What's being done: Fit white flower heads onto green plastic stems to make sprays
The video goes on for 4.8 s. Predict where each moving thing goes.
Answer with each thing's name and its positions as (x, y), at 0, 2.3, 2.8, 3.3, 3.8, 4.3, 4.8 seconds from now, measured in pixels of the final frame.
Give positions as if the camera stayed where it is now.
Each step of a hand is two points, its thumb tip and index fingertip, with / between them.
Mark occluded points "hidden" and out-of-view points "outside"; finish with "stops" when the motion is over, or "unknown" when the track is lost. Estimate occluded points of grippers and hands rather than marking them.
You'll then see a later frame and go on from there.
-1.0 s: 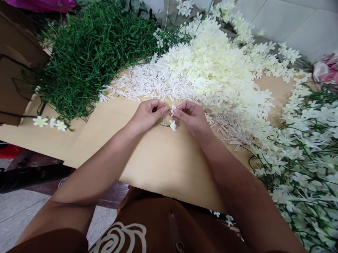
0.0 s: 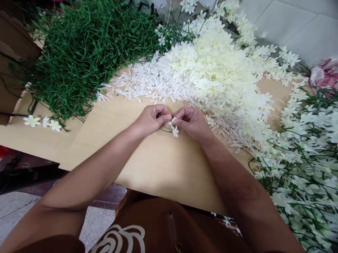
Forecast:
left hand: (172, 118)/(168, 120) (165, 104)/(166, 111) (154, 97)/(155, 102) (155, 88)/(157, 89) (170, 66)/(171, 67) (177, 90)/(171, 87) (175, 94)/(170, 91)
right hand: (169, 124)/(176, 121) (261, 56)/(250, 59) (177, 101)/(175, 102) (194, 89)/(192, 85) (200, 78)/(206, 80) (178, 90)/(179, 91) (176, 93)/(177, 94)

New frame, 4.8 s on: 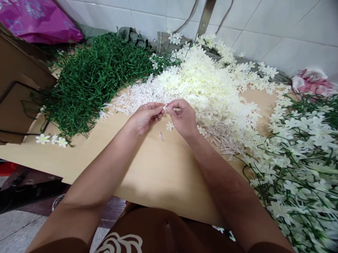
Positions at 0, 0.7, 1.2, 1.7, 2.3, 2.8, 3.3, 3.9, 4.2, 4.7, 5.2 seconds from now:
green plastic stem: hidden hidden hidden hidden (134, 88) (149, 108) (147, 115) (139, 127) (143, 136) stops
white flower head: (165, 108) (164, 109) (164, 111) (165, 116) (159, 114) (150, 122) (152, 135) (155, 131) (159, 117) (157, 119) (156, 122)
left hand: (166, 109)/(163, 107) (166, 109)/(161, 108) (170, 110)/(164, 113) (114, 95)/(117, 95) (132, 83)/(129, 83) (152, 107)/(148, 106) (154, 114)/(152, 119) (147, 104)/(143, 115) (157, 114)/(150, 124) (159, 117)/(150, 127) (162, 120)/(153, 128)
right hand: (167, 108)/(168, 110) (166, 108)/(168, 110) (165, 112)/(168, 109) (165, 114)/(167, 116) (160, 116)/(165, 114) (147, 124)/(155, 123) (148, 139)/(155, 134) (154, 134)/(158, 130) (159, 118)/(163, 116) (157, 120)/(162, 119) (153, 124)/(161, 122)

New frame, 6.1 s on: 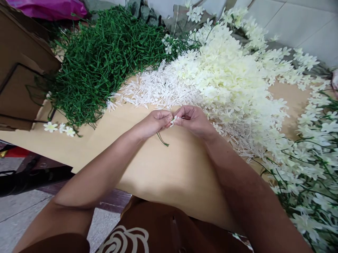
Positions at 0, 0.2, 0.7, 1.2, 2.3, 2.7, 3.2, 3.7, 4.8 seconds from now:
white flower head: (174, 120) (174, 121) (175, 121) (175, 123) (174, 120) (175, 121) (173, 118) (170, 118) (182, 138)
left hand: (182, 116)/(167, 126) (184, 117)/(168, 127) (182, 117)/(168, 127) (182, 118)/(167, 127) (181, 119)/(166, 126) (184, 118)/(167, 127) (180, 114)/(168, 125) (178, 113)/(166, 122) (179, 122)/(178, 121)
right hand: (171, 125)/(178, 120) (170, 126)/(177, 120) (175, 125)/(176, 120) (174, 125)/(177, 121) (172, 125)/(178, 120) (170, 126)/(178, 121) (174, 120)/(178, 118) (166, 120)/(175, 118) (187, 119)/(183, 118)

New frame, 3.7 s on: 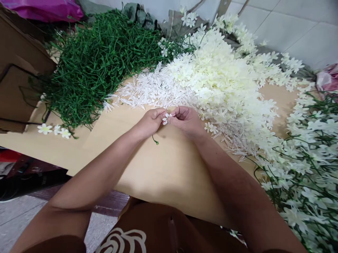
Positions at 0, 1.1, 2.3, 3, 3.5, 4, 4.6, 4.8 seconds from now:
green plastic stem: (153, 136) (157, 133) (170, 126) (172, 124) (172, 115) (170, 128) (168, 129) (168, 132)
white flower head: (166, 119) (178, 138) (180, 127) (175, 113) (178, 120) (181, 125) (183, 137) (180, 140)
left hand: (174, 114)/(162, 123) (174, 122)/(174, 121) (185, 110)/(180, 110) (182, 116)/(176, 113) (187, 111)/(176, 112) (184, 113)/(178, 111) (182, 111)/(180, 118) (182, 113)/(179, 121)
right hand: (162, 120)/(171, 118) (183, 119)/(179, 119) (197, 109)/(198, 110) (187, 116)/(187, 115) (181, 113)/(184, 115) (182, 113)/(183, 117) (185, 110)/(188, 114) (186, 112)/(188, 116)

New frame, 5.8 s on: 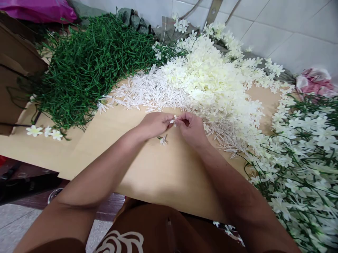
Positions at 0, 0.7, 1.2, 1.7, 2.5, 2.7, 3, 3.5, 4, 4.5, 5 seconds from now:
left hand: (169, 123)/(167, 129) (179, 119)/(172, 127) (177, 114)/(170, 124) (175, 115)/(170, 122) (181, 107)/(178, 119) (182, 113)/(179, 122) (180, 114)/(177, 123) (179, 113)/(178, 122) (181, 114)/(179, 122) (179, 110)/(179, 113) (177, 111)/(172, 111)

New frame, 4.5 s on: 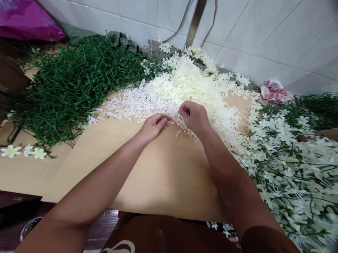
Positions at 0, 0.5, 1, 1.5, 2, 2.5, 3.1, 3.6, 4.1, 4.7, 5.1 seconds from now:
white flower head: hidden (165, 120) (166, 119) (166, 120) (167, 121) (170, 120) (170, 124) (173, 122) (170, 124) (164, 131) (168, 131)
green plastic stem: hidden hidden hidden hidden hidden hidden hidden hidden hidden (150, 140) (167, 129)
left hand: (169, 119)/(169, 122) (168, 120)/(163, 120) (167, 119)/(162, 119) (167, 119)/(162, 119) (166, 120)/(163, 121) (170, 122)/(168, 122) (158, 119)/(159, 121) (74, 89)/(80, 89) outside (169, 116)/(162, 117) (172, 122)/(166, 123)
right hand: (180, 112)/(179, 114) (171, 122)/(168, 124) (170, 119)/(170, 120) (170, 119)/(169, 123) (167, 122)/(167, 125) (169, 121)/(174, 121) (167, 123)/(173, 123) (171, 121)/(177, 121) (169, 125)/(174, 124) (162, 134)/(166, 131) (170, 131)/(169, 130)

